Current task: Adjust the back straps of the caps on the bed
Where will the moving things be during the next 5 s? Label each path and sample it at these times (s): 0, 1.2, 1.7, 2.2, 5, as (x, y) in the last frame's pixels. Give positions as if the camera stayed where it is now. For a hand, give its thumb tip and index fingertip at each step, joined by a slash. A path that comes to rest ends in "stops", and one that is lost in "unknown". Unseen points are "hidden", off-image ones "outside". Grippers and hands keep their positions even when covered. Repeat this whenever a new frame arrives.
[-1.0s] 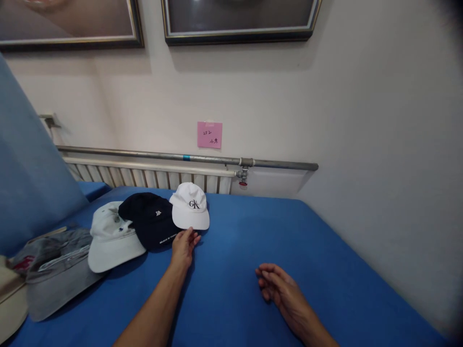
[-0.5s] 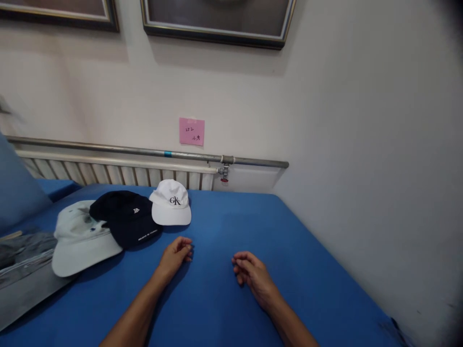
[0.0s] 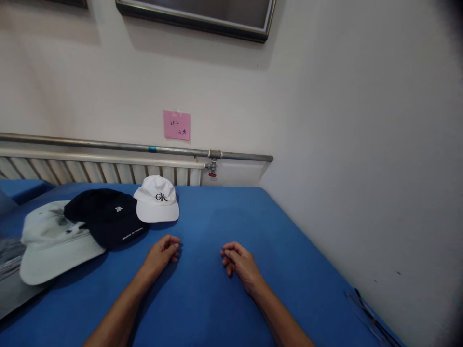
white CK baseball cap: (156, 199) (156, 199) (156, 199) (156, 199) (197, 293)
left hand: (181, 243)/(180, 242) (157, 222)/(164, 245) (156, 222)/(163, 244) unknown
right hand: (224, 249)/(224, 249) (257, 229)/(242, 249) (255, 227)/(242, 249) (253, 227)/(241, 249) (215, 269)/(216, 268)

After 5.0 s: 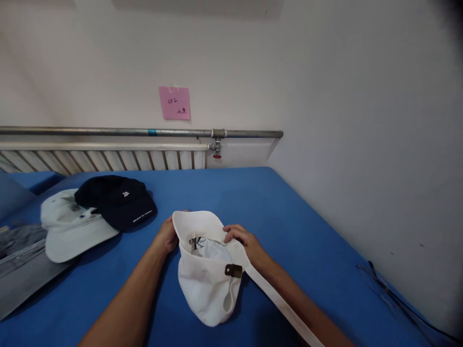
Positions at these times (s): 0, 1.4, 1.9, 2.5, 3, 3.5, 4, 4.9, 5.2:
white CK baseball cap: (208, 268) hidden hidden (224, 271) (225, 272) (225, 270) (228, 309) (221, 327) (218, 329)

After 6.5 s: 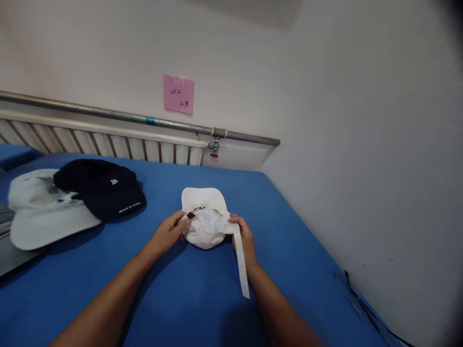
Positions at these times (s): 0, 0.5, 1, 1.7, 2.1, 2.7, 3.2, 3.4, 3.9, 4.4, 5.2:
white CK baseball cap: (205, 218) (205, 217) (196, 225) (194, 228) (199, 230) stops
left hand: (193, 219)/(193, 222) (187, 214)/(189, 218) (183, 217)/(182, 225) (183, 223)/(183, 226) (184, 225)/(185, 228) (180, 212)/(183, 214) (138, 185)/(150, 213) (141, 183)/(151, 212) (155, 185)/(160, 213) (156, 186)/(160, 214) (168, 203)/(172, 206)
right hand: (229, 227)/(229, 222) (231, 225)/(227, 223) (209, 214)/(208, 219) (211, 206)/(204, 214) (196, 223)/(197, 230) (214, 212)/(209, 219) (270, 192)/(249, 210) (270, 192)/(250, 211) (258, 194)/(245, 215) (259, 194)/(245, 215) (232, 210)/(223, 220)

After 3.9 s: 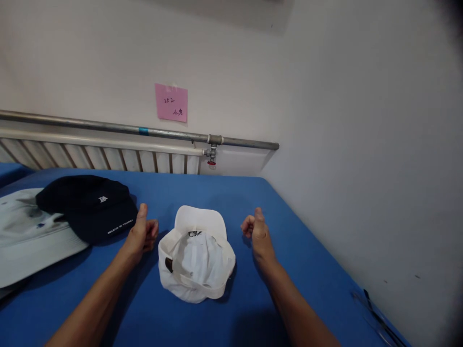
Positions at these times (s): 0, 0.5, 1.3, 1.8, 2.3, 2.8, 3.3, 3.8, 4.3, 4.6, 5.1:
left hand: (145, 203)/(150, 234) (146, 203)/(151, 235) (158, 224)/(164, 226) (166, 264)/(171, 263) (172, 264)/(175, 264) (175, 264)/(176, 270) (176, 267)/(176, 273) (181, 268)/(182, 272) stops
right hand: (259, 207)/(245, 230) (260, 207)/(246, 231) (229, 231)/(221, 242) (194, 274)/(193, 282) (197, 260)/(198, 265) (195, 265)/(197, 271) (193, 272)/(192, 278) (193, 273)/(192, 277) (191, 275)/(192, 278) (192, 275)/(193, 275) (201, 278)/(198, 266)

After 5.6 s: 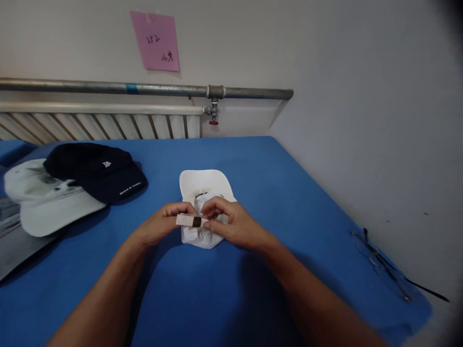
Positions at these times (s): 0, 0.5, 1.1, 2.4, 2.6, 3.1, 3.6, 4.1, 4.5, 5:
left hand: (197, 220)/(194, 224) (197, 217)/(194, 222) (198, 217)/(192, 221) (199, 222)/(196, 228) (202, 231)/(200, 230) (206, 232)/(200, 230) (199, 218)/(198, 226) (197, 217)/(187, 214) (196, 220)/(186, 219) (197, 217)/(193, 225)
right hand: (206, 224)/(203, 217) (211, 218)/(208, 211) (196, 227)/(195, 215) (203, 232)/(202, 225) (202, 235)/(204, 233) (202, 230)/(211, 234) (202, 229)/(203, 223) (202, 227)/(200, 216) (203, 226)/(202, 220) (201, 227)/(204, 223)

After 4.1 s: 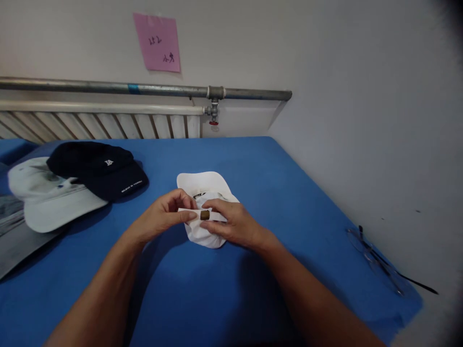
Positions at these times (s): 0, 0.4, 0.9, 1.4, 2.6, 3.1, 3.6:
white CK baseball cap: (205, 206) (205, 206) (204, 206) (205, 206) (203, 216) (190, 228) (153, 202)
left hand: (198, 213)/(188, 211) (197, 215)/(187, 214) (198, 213)/(194, 221) (196, 212)/(191, 219) (178, 207)/(178, 211) (148, 211)/(156, 208) unknown
right hand: (203, 223)/(201, 212) (203, 222)/(203, 217) (202, 222)/(204, 219) (200, 220)/(202, 218) (232, 209)/(229, 202) (237, 215)/(225, 204) (217, 215)/(209, 210)

